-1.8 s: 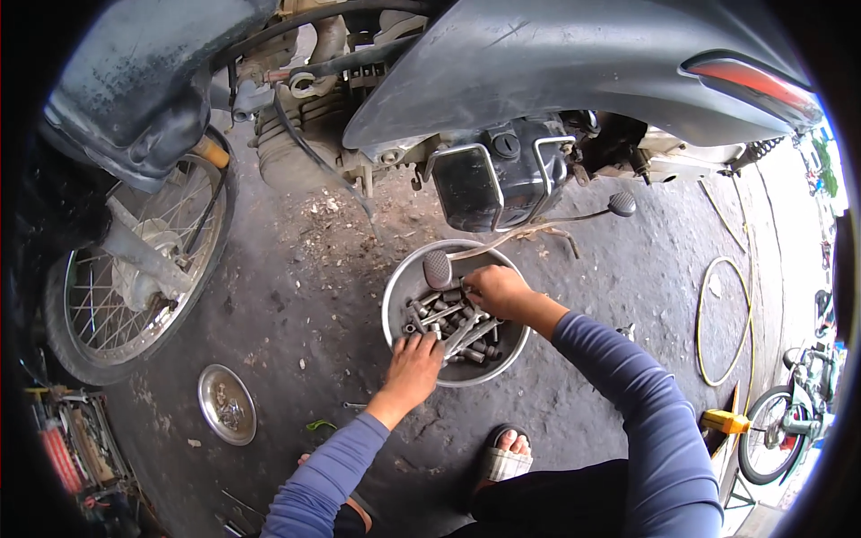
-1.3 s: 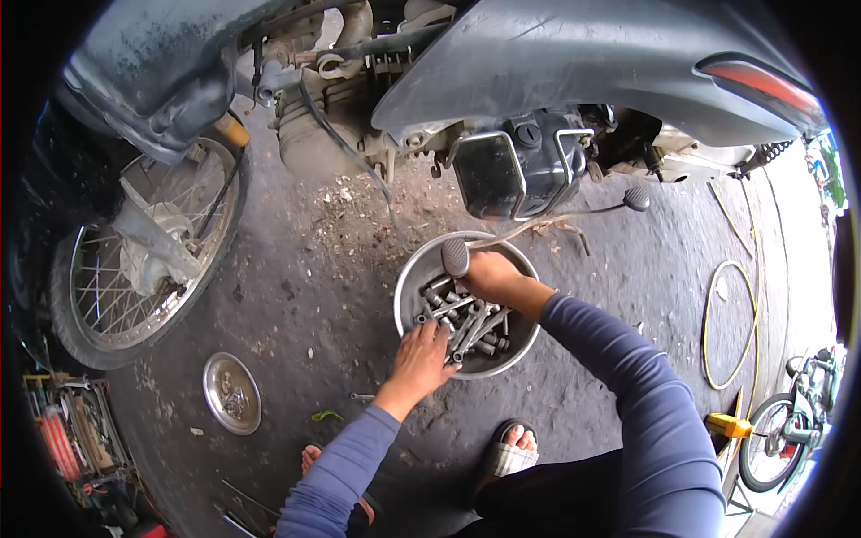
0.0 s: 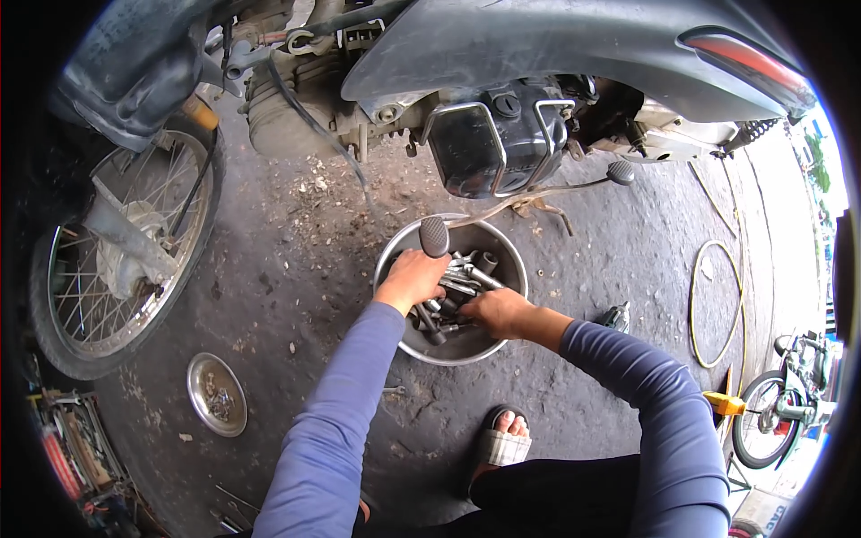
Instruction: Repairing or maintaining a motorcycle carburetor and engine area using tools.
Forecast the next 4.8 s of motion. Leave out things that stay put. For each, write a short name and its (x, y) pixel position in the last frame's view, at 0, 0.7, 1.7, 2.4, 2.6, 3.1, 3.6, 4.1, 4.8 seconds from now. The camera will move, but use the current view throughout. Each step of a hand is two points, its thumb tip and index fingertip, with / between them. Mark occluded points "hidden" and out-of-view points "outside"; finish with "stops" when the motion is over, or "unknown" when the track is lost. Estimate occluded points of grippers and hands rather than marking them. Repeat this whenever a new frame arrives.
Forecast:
bunch of steel wrenches: (459, 284) (446, 281) (470, 254) (511, 267) (517, 263) (509, 260) (466, 272) (450, 301) (450, 301)
small metal socket: hidden hidden hidden hidden hidden hidden (410, 286) (334, 152) hidden
left hand: (438, 291)/(440, 269) (440, 336)/(441, 320) (449, 333)/(453, 315) (478, 311)/(476, 309) (479, 309)/(475, 304) (475, 304)/(469, 302) (414, 282)/(423, 280) (337, 172)/(332, 150) (350, 61)/(362, 45)
right hand: (480, 323)/(465, 320) (487, 321)/(468, 315) (470, 281)/(462, 249) (521, 296)/(512, 276) (518, 291)/(512, 269) (520, 282)/(525, 270) (475, 294)/(480, 268) (354, 167)/(352, 144) outside

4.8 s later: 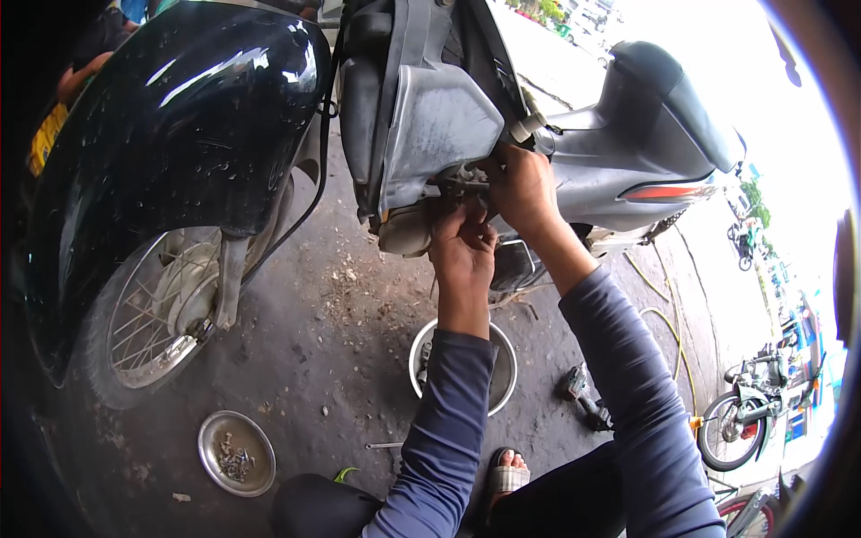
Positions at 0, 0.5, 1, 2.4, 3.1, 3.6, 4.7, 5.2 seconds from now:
left hand: (459, 204)/(464, 194) (448, 194)/(463, 187) (454, 196)/(465, 189) (430, 184)/(434, 166) (436, 172)/(431, 151) (438, 164)/(432, 150) (434, 163)/(424, 148) (433, 160)/(422, 154)
right hand: (488, 163)/(492, 159) (477, 162)/(479, 164) (481, 165)/(484, 164) (463, 170)/(457, 173) (462, 187)/(456, 189) (468, 173)/(472, 179) stops

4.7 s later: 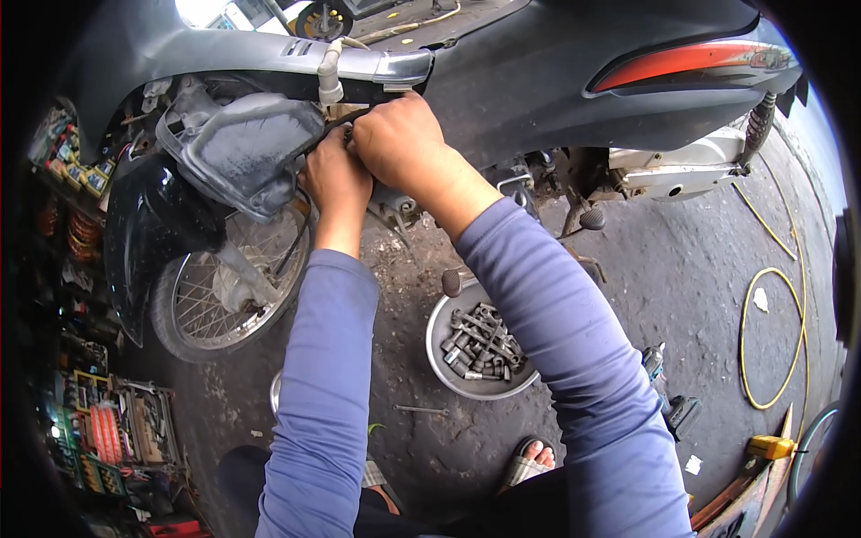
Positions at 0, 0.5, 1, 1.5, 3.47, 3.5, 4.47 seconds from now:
left hand: (357, 140)/(351, 127) (355, 137)/(349, 134) (350, 136)/(343, 131) (351, 133)/(344, 131) (343, 141)/(338, 135) (341, 142)/(334, 136) (342, 135)/(348, 130)

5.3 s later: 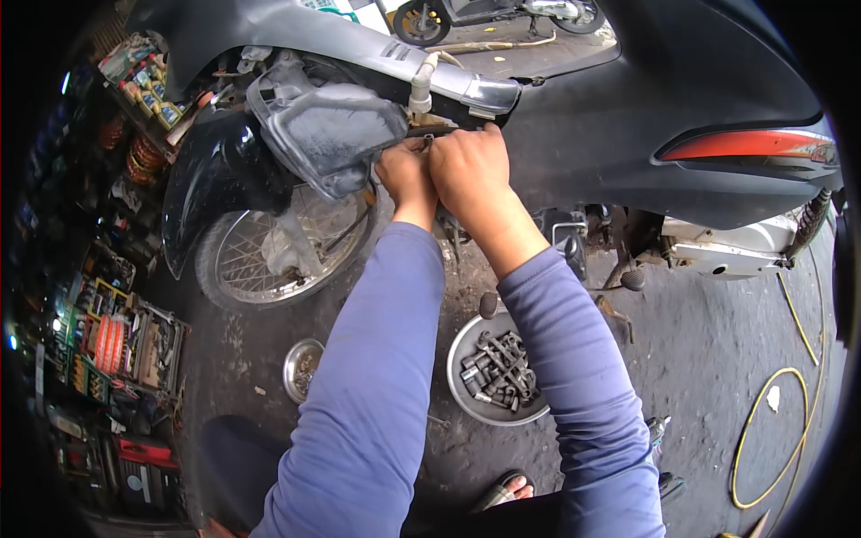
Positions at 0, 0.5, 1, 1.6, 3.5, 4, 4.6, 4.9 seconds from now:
right hand: (443, 160)/(447, 169) (447, 152)/(451, 162) (448, 149)/(455, 157) (457, 151)/(457, 154) unknown

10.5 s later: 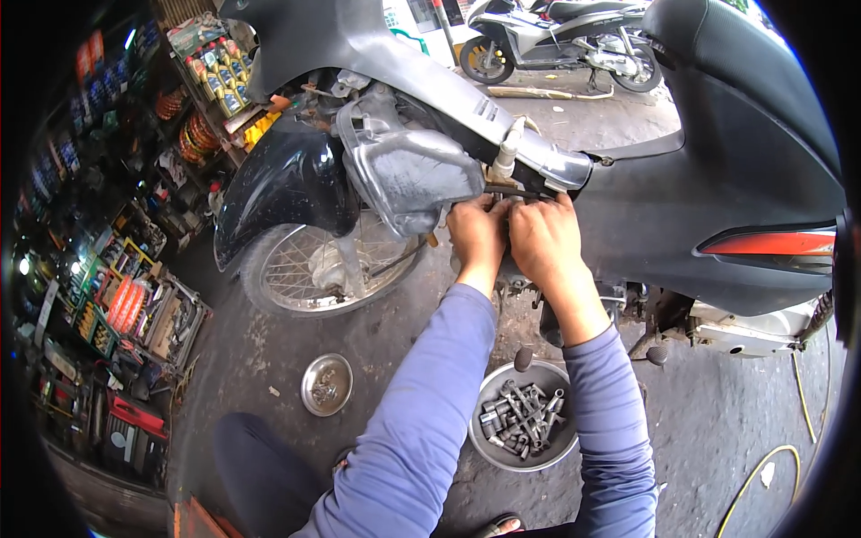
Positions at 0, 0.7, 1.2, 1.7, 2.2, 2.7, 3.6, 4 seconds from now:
left hand: (506, 202)/(499, 201) (501, 201)/(494, 200) (505, 202)/(495, 199) (504, 204)/(495, 200) (507, 203)/(498, 202) (479, 293)/(486, 292) (502, 220)/(514, 204) (504, 220)/(515, 200)

